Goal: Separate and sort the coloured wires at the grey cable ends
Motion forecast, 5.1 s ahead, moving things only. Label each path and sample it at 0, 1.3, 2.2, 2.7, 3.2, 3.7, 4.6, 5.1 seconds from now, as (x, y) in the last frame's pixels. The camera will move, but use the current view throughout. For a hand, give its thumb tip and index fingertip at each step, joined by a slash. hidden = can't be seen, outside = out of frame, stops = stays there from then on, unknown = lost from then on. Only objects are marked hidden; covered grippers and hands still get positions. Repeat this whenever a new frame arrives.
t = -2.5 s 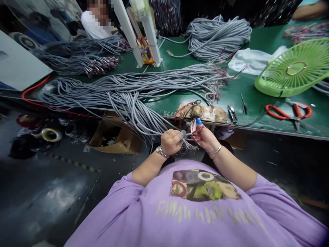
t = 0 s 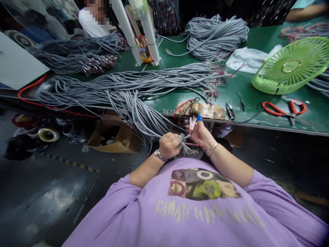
left hand: (179, 142)/(183, 140) (172, 146)/(172, 145) (167, 136)/(164, 142) (175, 149)/(174, 150) (169, 139)/(167, 138) (175, 143)/(172, 142) (183, 154)/(183, 151) (182, 150)/(184, 148)
right hand: (198, 113)/(190, 124) (186, 139)/(187, 138) (193, 142)/(194, 142) (185, 147)/(189, 150) (205, 130)/(207, 138) (199, 132)/(198, 136) (189, 138)/(195, 140) (192, 141)/(190, 141)

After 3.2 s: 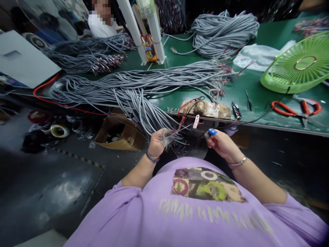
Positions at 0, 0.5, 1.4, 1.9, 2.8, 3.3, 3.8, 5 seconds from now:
left hand: (173, 137)/(171, 136) (179, 142)/(176, 141) (186, 152)/(187, 150) (186, 149)/(187, 146) (186, 146)/(187, 143) (187, 140)/(189, 131) (189, 143)/(190, 139) (186, 139)/(186, 137)
right hand: (210, 129)/(211, 137) (204, 130)/(203, 135) (193, 136)/(199, 139) (196, 140)/(194, 139) (196, 138)/(193, 137) (190, 143)/(190, 143) (191, 142)/(186, 133) (189, 144)/(184, 129)

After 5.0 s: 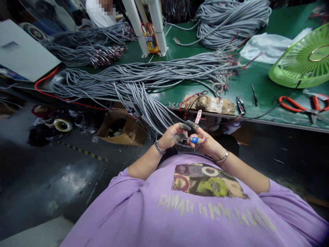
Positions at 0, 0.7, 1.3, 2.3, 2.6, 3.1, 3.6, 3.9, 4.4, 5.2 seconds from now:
left hand: (187, 135)/(188, 133) (186, 138)/(187, 134) (176, 122)/(175, 126) (186, 142)/(189, 136) (184, 136)/(189, 131) (188, 135)/(191, 134) (182, 144)/(189, 140) (183, 145)/(187, 140) (189, 138)/(190, 130) (178, 129)/(178, 132)
right hand: (191, 139)/(185, 125) (192, 139)/(186, 125) (192, 139)/(187, 125) (199, 117)/(195, 125) (203, 113)/(198, 121) (203, 107)/(198, 116) (205, 114)/(196, 123) (202, 118)/(195, 126) (199, 138)/(195, 134) (200, 130)/(197, 135)

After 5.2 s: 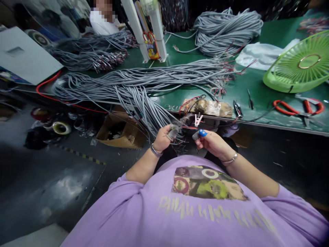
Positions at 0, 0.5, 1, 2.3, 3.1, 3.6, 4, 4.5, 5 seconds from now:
left hand: (178, 132)/(178, 134) (170, 138)/(170, 141) (174, 145)/(175, 145) (174, 143)/(175, 143) (178, 146)/(182, 143) (169, 141)/(171, 143) (178, 151)/(177, 154) (190, 138)/(190, 137) (195, 133)/(196, 133)
right hand: (199, 132)/(196, 138) (176, 135)/(174, 128) (178, 142)/(176, 138) (180, 134)/(180, 129) (188, 137)/(187, 132) (190, 142)/(188, 136) (186, 146)/(183, 146) (207, 116)/(201, 125) (202, 111)/(196, 120)

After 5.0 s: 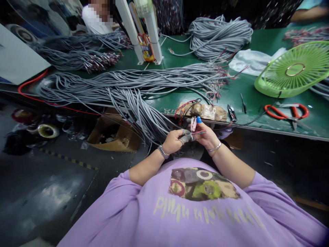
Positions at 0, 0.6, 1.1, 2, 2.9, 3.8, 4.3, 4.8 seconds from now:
left hand: (191, 137)/(191, 137) (192, 142)/(191, 142) (182, 151)/(182, 149) (186, 145)/(182, 143) (187, 135)/(187, 134) (188, 138)/(185, 140) (183, 148)/(181, 148) (179, 150)/(179, 147)
right hand: (198, 115)/(191, 123) (202, 115)/(193, 126) (201, 126)/(194, 136) (199, 138)/(195, 142) (195, 122)/(194, 130) (199, 113)/(192, 124) (203, 119)/(194, 128) (202, 128)/(200, 133)

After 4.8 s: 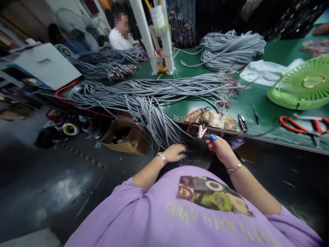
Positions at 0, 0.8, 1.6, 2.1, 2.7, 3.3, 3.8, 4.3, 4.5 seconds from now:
small bunch of grey cables: hidden (163, 94) (182, 88) (183, 91) (163, 122) (160, 130) stops
left hand: (185, 156)/(185, 154) (172, 102)/(166, 96) (189, 100)/(187, 93) (189, 103)/(189, 96) (192, 148)/(191, 147) (187, 156)/(187, 154) (186, 157)/(186, 154) stops
right hand: (210, 135)/(208, 140) (239, 115)/(236, 113) (238, 114)/(234, 112) (238, 114)/(234, 112) (239, 114)/(235, 111) (210, 147)/(206, 141) (201, 157)/(197, 152) (193, 151)/(190, 143) (191, 158)/(189, 146)

